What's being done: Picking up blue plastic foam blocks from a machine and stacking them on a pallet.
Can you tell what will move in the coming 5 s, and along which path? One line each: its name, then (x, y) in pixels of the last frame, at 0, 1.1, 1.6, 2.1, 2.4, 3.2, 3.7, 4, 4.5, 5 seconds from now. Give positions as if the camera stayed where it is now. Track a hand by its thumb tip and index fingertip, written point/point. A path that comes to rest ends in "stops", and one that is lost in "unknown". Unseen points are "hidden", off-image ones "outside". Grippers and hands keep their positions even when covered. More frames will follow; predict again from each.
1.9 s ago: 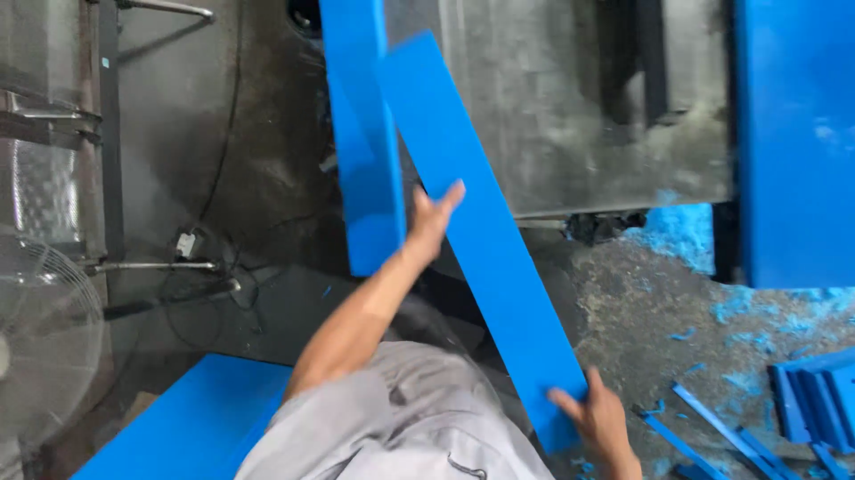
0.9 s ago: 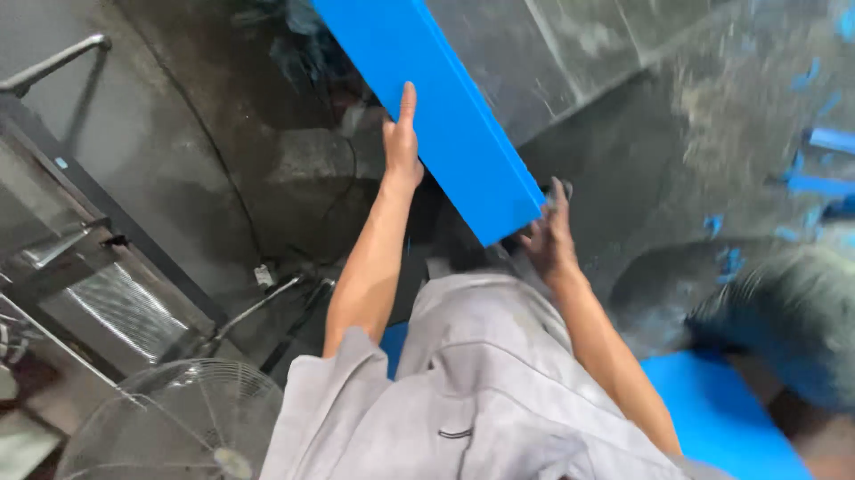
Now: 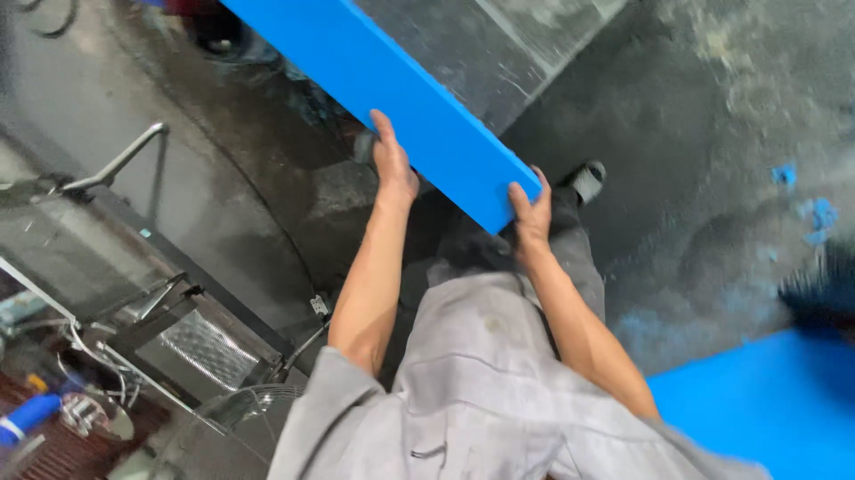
bundle of long blue plastic strips: (387, 83) (500, 178) (705, 237) outside outside hidden hidden hidden hidden hidden
left hand: (374, 115)/(400, 108) (298, 13)/(323, 47) (497, 8)/(481, 69) outside unknown
right hand: (516, 187)/(535, 171) (681, 242)/(659, 240) outside/(845, 297) outside outside unknown

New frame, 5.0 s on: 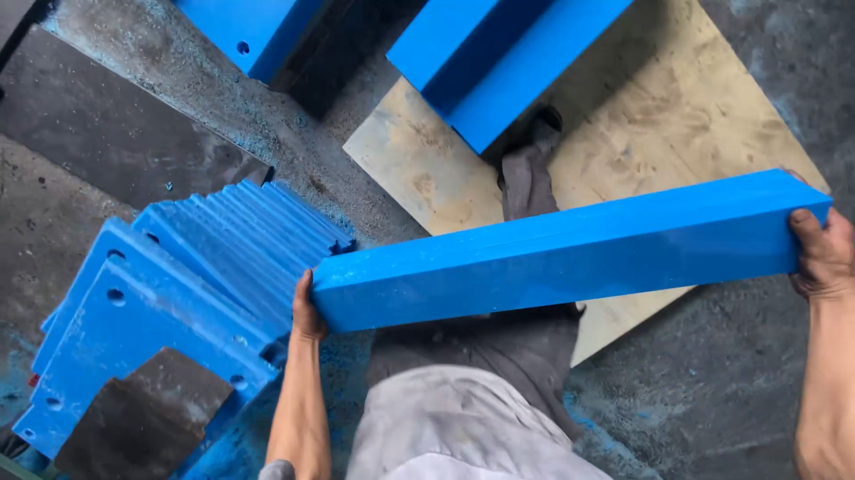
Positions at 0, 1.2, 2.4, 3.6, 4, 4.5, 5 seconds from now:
bundle of long blue plastic strips: (561, 256) (479, 124) (522, 61) (553, 73) (566, 52) (546, 17) (546, 17)
left hand: (307, 274)/(330, 268) (332, 208)/(346, 208) (396, 127)/(409, 132) (443, 71)/(431, 96) (450, 100)/(440, 115) (340, 187)/(344, 184) (315, 381)/(310, 360)
right hand: (795, 210)/(785, 181) (546, 13)/(551, 9) outside (546, 4)/(544, 18) (545, 33)/(561, 41) (524, 172)/(539, 161) (375, 260)/(373, 240)

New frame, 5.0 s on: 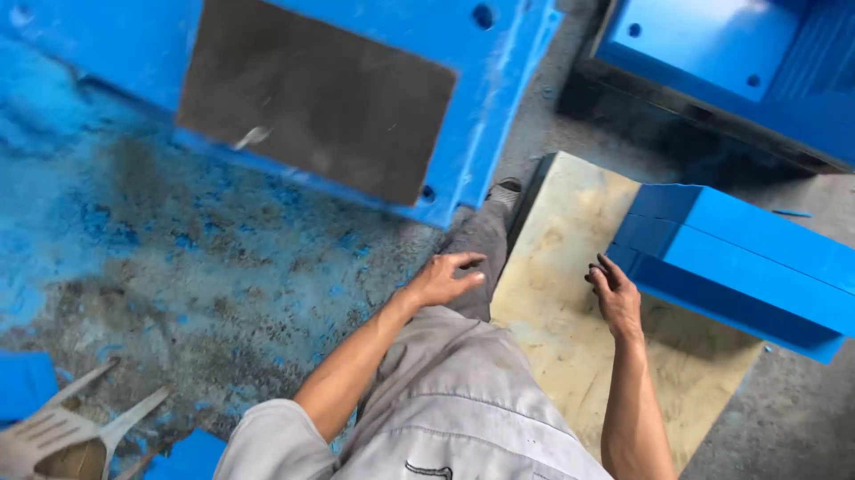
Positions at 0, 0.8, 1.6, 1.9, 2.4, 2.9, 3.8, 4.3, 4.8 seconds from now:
left hand: (482, 274)/(483, 252) (197, 459)/(206, 447) outside/(18, 458) outside outside outside outside outside outside
right hand: (598, 269)/(603, 255) (395, 351)/(399, 337) (144, 322)/(154, 314) outside outside outside outside outside outside

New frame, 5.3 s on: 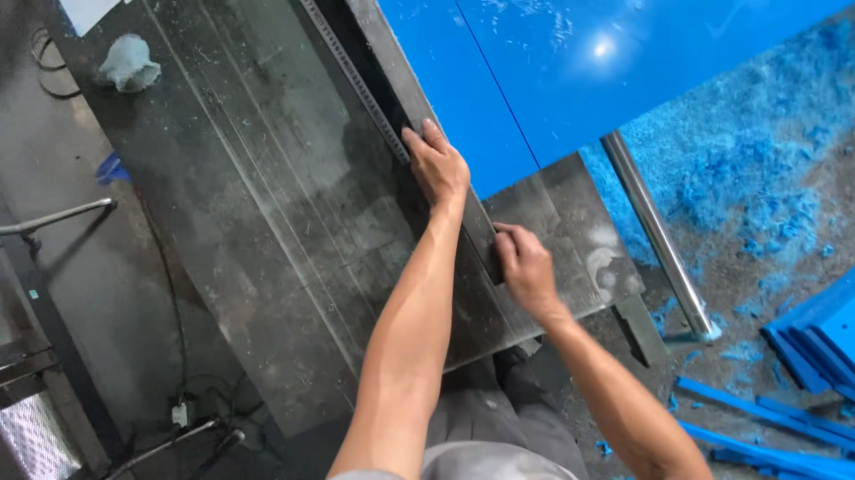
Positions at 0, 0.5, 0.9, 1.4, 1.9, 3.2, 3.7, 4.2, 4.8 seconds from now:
long blue plastic strip: (454, 80) (455, 97) (472, 124) (478, 134) (491, 155) (601, 364) outside outside (140, 418)
left hand: (427, 120)/(408, 123) (431, 120)/(399, 122) (434, 118)/(397, 119) (437, 122)/(395, 118) (490, 130)/(472, 112) (604, 389)/(580, 346) (602, 464)/(600, 433) (382, 385)/(359, 366) (263, 340)/(189, 345)
right hand: (506, 230)/(499, 222) (469, 149)/(459, 123) (490, 176)/(477, 150) (507, 208)/(493, 183) (531, 249)/(516, 222) outside unknown

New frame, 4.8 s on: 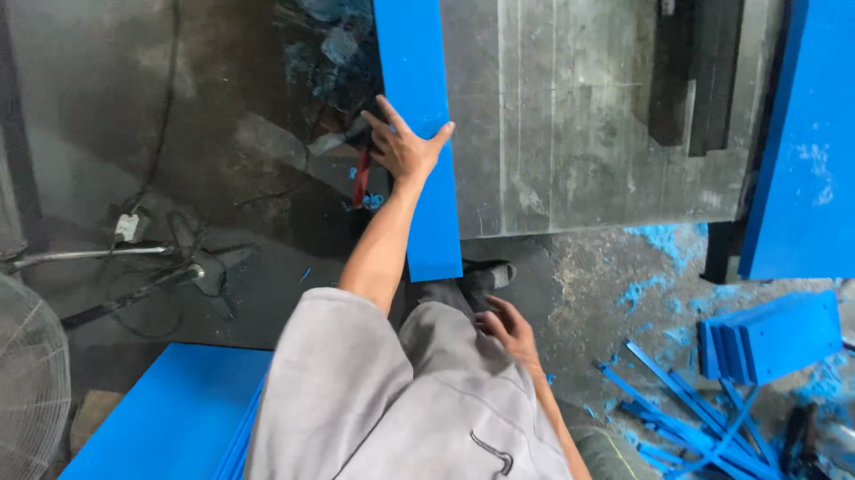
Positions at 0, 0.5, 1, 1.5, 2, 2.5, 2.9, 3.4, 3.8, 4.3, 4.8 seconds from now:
long blue plastic strip: (421, 113) (421, 117) (444, 116) (432, 89) (452, 116) (457, 122) (504, 153) (591, 150) stops
left hand: (452, 130)/(380, 96) (438, 126)/(374, 79) (439, 124)/(385, 73) (436, 132)/(379, 79) (438, 132)/(381, 79) (418, 188)/(362, 181) (459, 240)/(418, 228) (575, 214)/(554, 188) (732, 122)/(704, 97) unknown
right hand: (493, 316)/(491, 303) (545, 478)/(545, 469) outside (522, 417)/(523, 409) (505, 395)/(509, 389) (544, 374)/(549, 367) (608, 382)/(604, 375) (634, 378)/(628, 372) (613, 369)/(613, 366) (585, 361)/(584, 360) (634, 383)/(631, 378)

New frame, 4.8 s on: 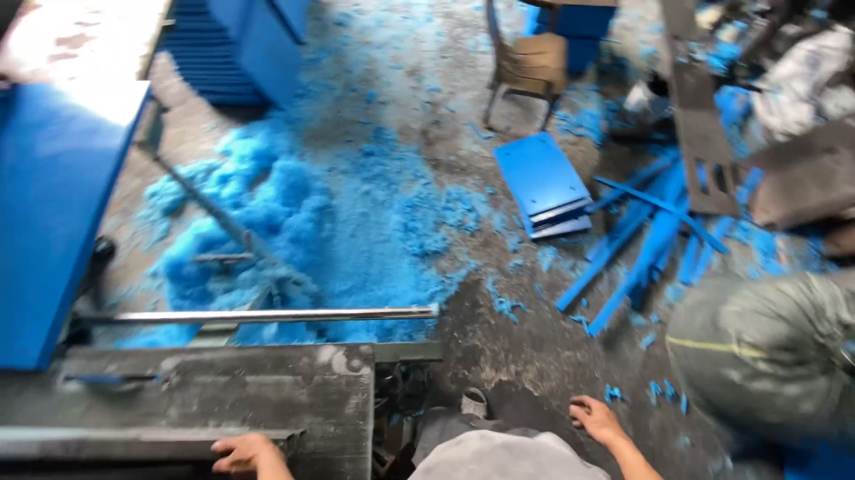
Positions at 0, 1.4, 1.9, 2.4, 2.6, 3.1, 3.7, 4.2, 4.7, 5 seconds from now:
left hand: (217, 448)/(225, 466) (220, 436)/(235, 451) (221, 433)/(235, 450) (222, 432)/(235, 449) (224, 434)/(237, 449) (225, 432)/(238, 448) (235, 427)/(236, 441) (227, 432)/(236, 445) stops
right hand: (571, 406)/(570, 400) (565, 396)/(564, 391) (555, 393)/(555, 387) (551, 398)/(551, 393) (555, 399)/(556, 393) (537, 389)/(536, 382) (543, 395)/(541, 388) (541, 387)/(540, 382) (534, 381)/(531, 375) (533, 384)/(531, 377)

